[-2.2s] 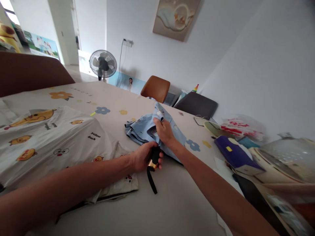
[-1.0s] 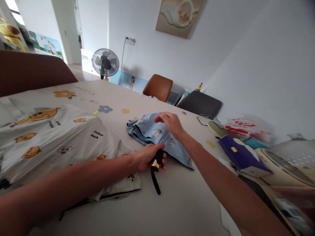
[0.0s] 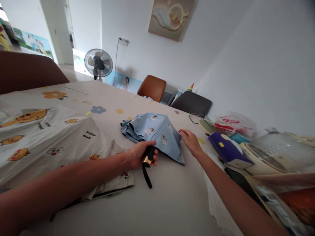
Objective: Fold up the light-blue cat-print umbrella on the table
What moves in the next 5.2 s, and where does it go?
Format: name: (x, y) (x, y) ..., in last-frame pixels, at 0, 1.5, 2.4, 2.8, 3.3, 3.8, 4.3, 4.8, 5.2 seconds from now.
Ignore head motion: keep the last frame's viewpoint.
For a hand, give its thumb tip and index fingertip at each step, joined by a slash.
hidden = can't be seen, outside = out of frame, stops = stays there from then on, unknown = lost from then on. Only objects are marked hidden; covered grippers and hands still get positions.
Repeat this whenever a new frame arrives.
light-blue cat-print umbrella: (154, 132) (160, 136) (160, 134) (171, 140) (183, 155) (193, 164) (208, 172) (200, 165) (181, 138)
left hand: (155, 142)/(156, 148) (156, 143)/(156, 149) (156, 142)/(155, 149) (161, 148)/(158, 159) (164, 156)/(157, 169) (168, 167)/(158, 178) (170, 173)/(165, 163) (171, 166)/(160, 168) (168, 152)/(159, 158)
right hand: (180, 131)/(178, 130) (187, 134)/(185, 133) (186, 136)/(186, 138) (181, 139)/(175, 126) (172, 158)/(167, 154) (176, 163)/(170, 159) (179, 165)/(178, 165) (175, 158)/(165, 153) (188, 122)/(190, 109)

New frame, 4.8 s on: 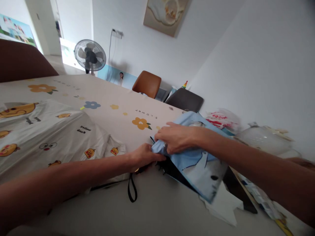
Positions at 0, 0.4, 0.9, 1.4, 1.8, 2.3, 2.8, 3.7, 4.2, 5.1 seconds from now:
light-blue cat-print umbrella: (192, 155) (175, 132) (168, 127) (168, 129) (167, 132) (167, 133) (162, 132) (155, 129) (156, 131) (156, 131)
left hand: (165, 157)/(156, 160) (163, 144)/(154, 150) (157, 138)/(153, 148) (157, 139)/(153, 148) (158, 139)/(154, 149) (159, 139)/(156, 150) (158, 141)/(155, 150) (154, 139)/(155, 147) (157, 146)/(156, 150) (159, 146)/(156, 149)
right hand: (169, 150)/(160, 146) (182, 116)/(184, 104) (186, 110)/(189, 109) (164, 120)/(162, 123) (163, 116)/(162, 118) (153, 118)/(154, 119) (141, 111)/(140, 111) (163, 110)/(160, 107) (156, 130)/(148, 125) (152, 131)/(146, 126)

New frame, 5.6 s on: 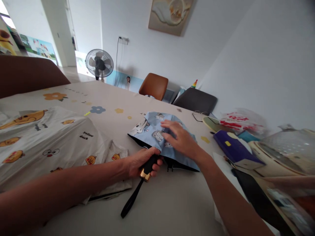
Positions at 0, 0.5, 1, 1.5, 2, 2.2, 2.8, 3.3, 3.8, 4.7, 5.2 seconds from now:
light-blue cat-print umbrella: (162, 136) (164, 137) (164, 138) (173, 140) (173, 145) (169, 143) (179, 147) (177, 147) (175, 144) (163, 137) (166, 137)
left hand: (161, 153)/(160, 158) (166, 157)/(160, 160) (164, 152)/(161, 160) (166, 160)/(162, 168) (166, 163)/(162, 163) (166, 165)/(159, 173) (168, 174)/(158, 184) (167, 176)/(159, 180) (168, 169)/(160, 174) (159, 150)/(157, 156) (159, 151)/(157, 156)
right hand: (164, 133)/(159, 126) (155, 137)/(149, 132) (155, 136)/(150, 133) (151, 143)/(156, 149) (150, 145)/(155, 152) (165, 128)/(162, 129) (173, 106)/(184, 116) (179, 100)/(182, 107) (190, 85)/(193, 83) (189, 143)/(190, 153) (206, 126)/(204, 127)

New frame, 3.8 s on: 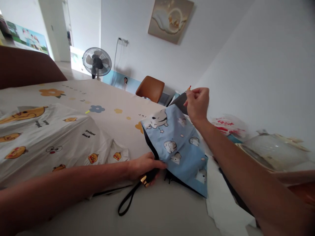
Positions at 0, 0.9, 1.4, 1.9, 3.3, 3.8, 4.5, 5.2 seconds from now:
light-blue cat-print umbrella: (173, 144) (161, 138) (165, 137) (159, 138) (163, 139) (159, 134) (160, 136) (162, 136)
left hand: (167, 166)/(159, 171) (159, 149)/(156, 155) (159, 150)/(156, 154) (158, 149)/(156, 153) (158, 150)/(155, 154) (155, 147)/(155, 151) (155, 148)/(156, 152) (158, 146)/(158, 152)
right hand: (188, 91)/(190, 90) (184, 144)/(184, 153) (201, 129)/(199, 129) (185, 138)/(187, 126) (190, 146)/(192, 146) (163, 114)/(162, 112) (156, 134)/(155, 131) (160, 128)/(152, 128)

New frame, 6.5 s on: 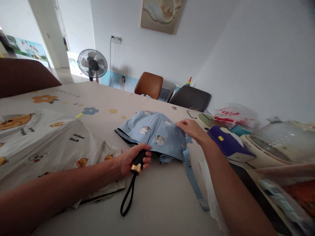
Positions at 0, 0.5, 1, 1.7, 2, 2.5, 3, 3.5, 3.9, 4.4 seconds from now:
left hand: (151, 147)/(147, 153) (152, 151)/(147, 156) (153, 151)/(149, 157) (152, 151)/(149, 157) (153, 152)/(149, 157) (154, 153)/(149, 156) (154, 153)/(148, 156) (154, 152)/(149, 156) (152, 150)/(147, 156) (157, 155)/(153, 166)
right hand: (176, 123)/(177, 127) (184, 118)/(184, 119) (179, 125)/(178, 124) (187, 119)/(187, 124) (174, 108)/(173, 112) (146, 109)/(157, 113) (141, 110)/(148, 113) (164, 101)/(167, 97) (178, 154)/(179, 158) (172, 158)/(155, 166)

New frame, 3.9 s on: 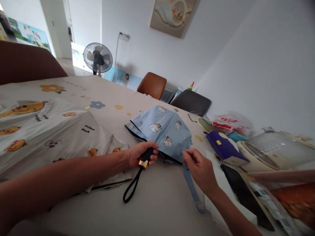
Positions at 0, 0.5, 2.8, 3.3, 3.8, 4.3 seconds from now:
light-blue cat-print umbrella: (161, 131) (168, 129) (189, 136) (173, 124) (162, 123) (163, 123)
left hand: (158, 147)/(154, 151) (166, 151)/(161, 160) (171, 160)/(167, 160) (168, 144)/(162, 147) (167, 149)/(163, 152) (172, 152)/(167, 149)
right hand: (182, 152)/(182, 156) (179, 155)/(163, 160) (171, 144)/(169, 138) (178, 144)/(173, 145) (202, 136)/(201, 132) (169, 142)/(162, 144)

